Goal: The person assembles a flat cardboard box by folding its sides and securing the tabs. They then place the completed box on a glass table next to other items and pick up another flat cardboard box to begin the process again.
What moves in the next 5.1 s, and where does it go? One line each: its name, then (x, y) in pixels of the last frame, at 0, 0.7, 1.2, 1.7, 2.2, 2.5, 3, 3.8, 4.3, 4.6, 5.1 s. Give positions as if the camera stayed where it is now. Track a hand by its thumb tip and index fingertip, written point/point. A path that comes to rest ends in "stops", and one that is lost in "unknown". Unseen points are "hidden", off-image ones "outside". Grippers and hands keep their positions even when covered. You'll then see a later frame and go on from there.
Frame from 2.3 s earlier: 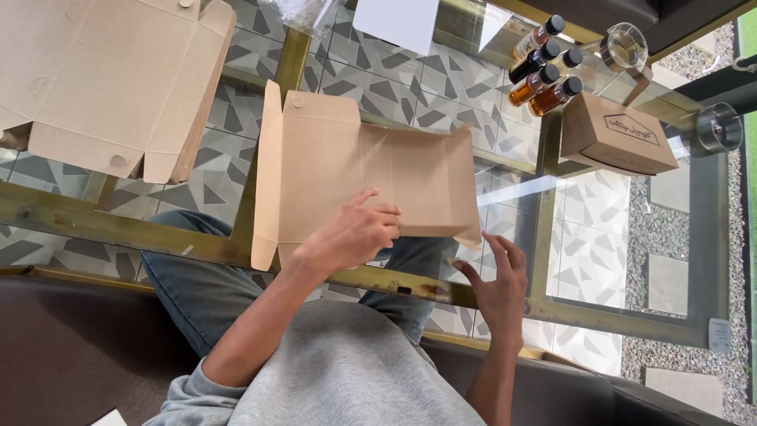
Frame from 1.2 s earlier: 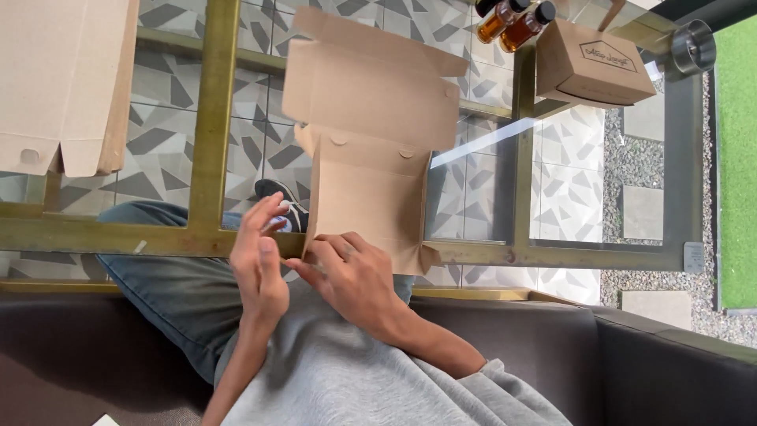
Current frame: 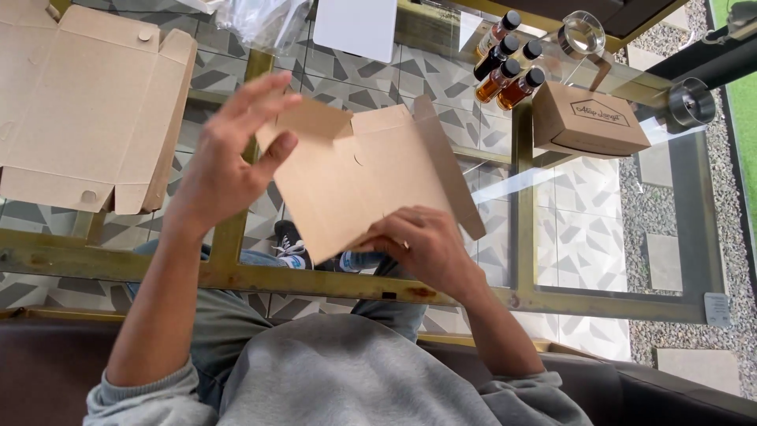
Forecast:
brown folding cardboard box: (364, 178) (439, 69) (463, 43) (453, 58) (436, 54) (441, 57) (449, 54) (470, 52) (484, 60) (471, 57) (457, 58)
left hand: (296, 137)/(301, 102) (374, 51)/(367, 11) (404, 58)/outside (384, 60)/outside (366, 50)/(386, 2) (370, 57)/(392, 15) (383, 50)/(398, 15) (386, 87)/(397, 44) (380, 82)/(406, 44) (385, 78)/(402, 50) (395, 69)/(404, 43)
right hand: (362, 247)/(364, 239) (426, 64)/(421, 32) (456, 50)/(436, 20) (448, 44)/(424, 26) (428, 34)/(403, 23) (430, 40)/(399, 22) (438, 45)/(407, 27) (452, 56)/(414, 32) (450, 41)/(420, 27) (450, 45)/(421, 29) (453, 50)/(423, 36)

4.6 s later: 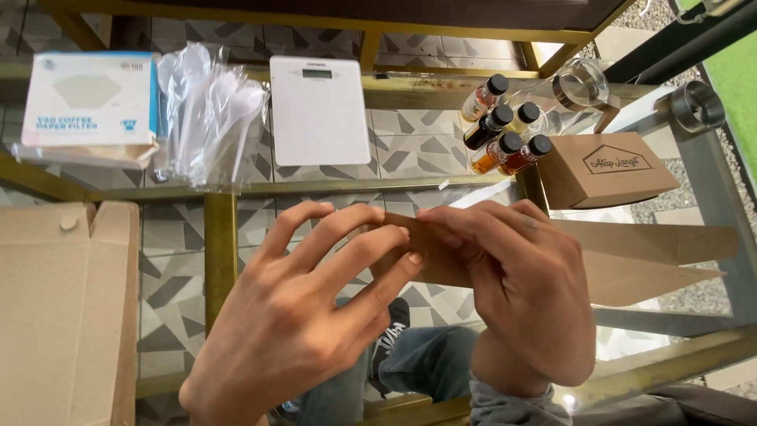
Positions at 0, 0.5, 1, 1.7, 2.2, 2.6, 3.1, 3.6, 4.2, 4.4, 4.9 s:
brown folding cardboard box: (509, 254) (492, 267) (501, 273) (511, 299) (485, 293) (475, 238) (379, 205) (289, 277) (301, 272) (299, 271) (270, 279)
left hand: (393, 286)/(411, 259) (409, 295)/(413, 260) (413, 307)/(405, 211) (438, 310)/(444, 251) (445, 374)/(411, 207) (359, 315)/(259, 126) (326, 323)/(267, 196) (350, 307)/(367, 221) (379, 320)/(373, 223) (379, 294)/(375, 259) (352, 279)/(364, 249)
right hand: (470, 226)/(427, 214) (476, 233)/(432, 221) (468, 238)/(445, 227) (498, 263)/(467, 255) (492, 260)/(470, 241) (695, 240)/(677, 207) (615, 163)/(571, 94) (424, 382)/(470, 232) (429, 303)/(428, 252) (436, 299)/(419, 251) (419, 307)/(400, 255)

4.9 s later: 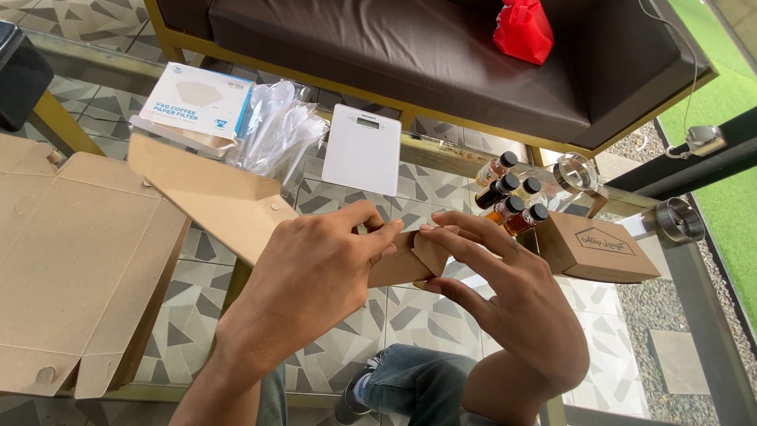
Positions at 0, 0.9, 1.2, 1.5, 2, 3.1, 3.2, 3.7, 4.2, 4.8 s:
brown folding cardboard box: (319, 234) (298, 230) (292, 229) (294, 233) (296, 237) (294, 239) (294, 240) (298, 248) (298, 249) (369, 151)
left hand: (380, 253)/(394, 231) (362, 237)/(396, 219) (367, 230)/(395, 209) (374, 237)/(401, 218) (378, 242)/(398, 223) (377, 247)/(400, 231) (367, 253)/(403, 232) (386, 266)/(405, 256) (390, 258)/(420, 238) (216, 164)/(217, 111)
right hand: (429, 284)/(424, 234) (422, 245)/(427, 211) (417, 258)/(407, 222) (430, 268)/(408, 237) (439, 278)/(422, 254) (421, 276)/(422, 243) (420, 278)/(423, 238) (425, 289)/(430, 234) (432, 258)/(425, 234) (456, 237)/(530, 138)

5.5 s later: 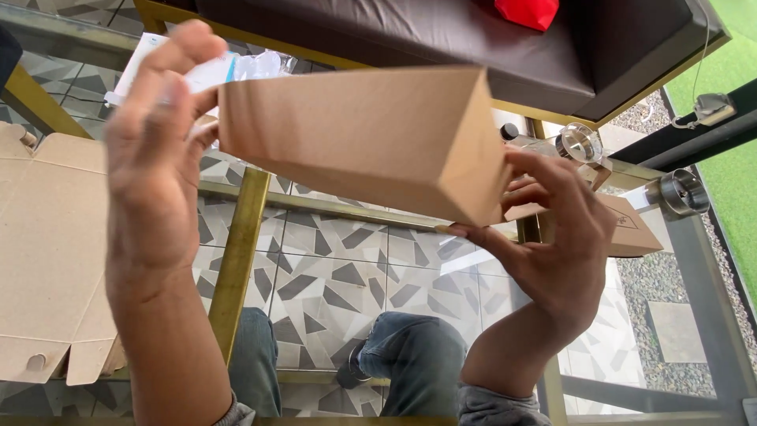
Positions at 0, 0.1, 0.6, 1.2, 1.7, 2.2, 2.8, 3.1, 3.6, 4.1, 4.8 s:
brown folding cardboard box: (367, 140) (377, 159) (414, 217) (408, 213) (391, 257) (399, 247) (404, 229) (418, 241) (436, 251) (420, 238) (397, 232)
left hand: (179, 89)/(219, 47) (249, 110)/(243, 48) (386, 224)/(359, 191) (366, 204)/(358, 203) (378, 223)/(373, 215) (371, 218)/(359, 225) (366, 231)/(349, 238) (374, 246)/(352, 253) (392, 257)/(390, 244) (402, 234)/(400, 223) (386, 230)/(373, 234)
right hand: (460, 227)/(511, 158) (446, 239)/(486, 167) (402, 264)/(407, 201) (421, 242)/(427, 195) (451, 255)/(481, 234) (402, 275)/(415, 213) (395, 270)/(427, 220) (392, 273)/(425, 231) (400, 290)/(443, 247) (428, 257)/(444, 213) (408, 252)/(424, 222)

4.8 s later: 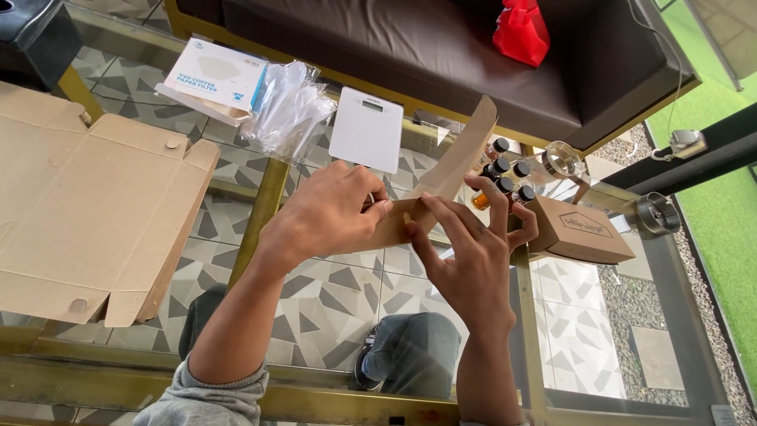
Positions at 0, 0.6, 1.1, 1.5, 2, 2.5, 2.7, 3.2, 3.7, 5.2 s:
brown folding cardboard box: (402, 207) (400, 199) (398, 197) (396, 198) (401, 198) (401, 198) (403, 198) (423, 183) (470, 144) (372, 191)
left hand: (392, 205)/(380, 211) (393, 206)/(371, 224) (394, 208)/(382, 223) (391, 204)/(380, 222) (391, 205)/(374, 223) (394, 202)/(391, 210) (399, 201)/(398, 208) (406, 169)/(395, 117) (393, 215)/(332, 85) (384, 239)/(383, 168)
right hand: (411, 222)/(425, 196) (412, 231)/(410, 215) (414, 240)/(411, 222) (417, 243)/(410, 227) (413, 245)/(413, 223) (403, 263)/(408, 237) (403, 272)/(405, 227) (422, 233)/(464, 172) (524, 187)/(574, 151) (400, 249)/(418, 184)

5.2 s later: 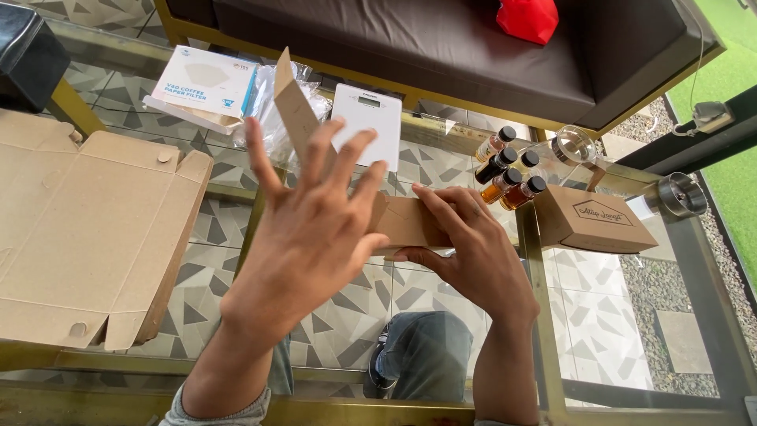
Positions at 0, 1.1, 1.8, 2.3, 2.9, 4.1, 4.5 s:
brown folding cardboard box: (367, 195) (398, 196) (396, 199) (394, 202) (389, 201) (383, 220) (414, 202)
left hand: (381, 246)/(376, 171) (400, 251)/(406, 213) (396, 252)/(407, 229) (396, 259)/(396, 245) (398, 257)/(397, 233) (387, 275)/(358, 262) (423, 269)/(412, 211)
right hand: (399, 256)/(415, 185) (442, 214)/(430, 215) (439, 212)/(447, 236) (434, 215)/(444, 240) (438, 213)/(446, 240) (423, 248)/(431, 259) (463, 211)/(459, 229)

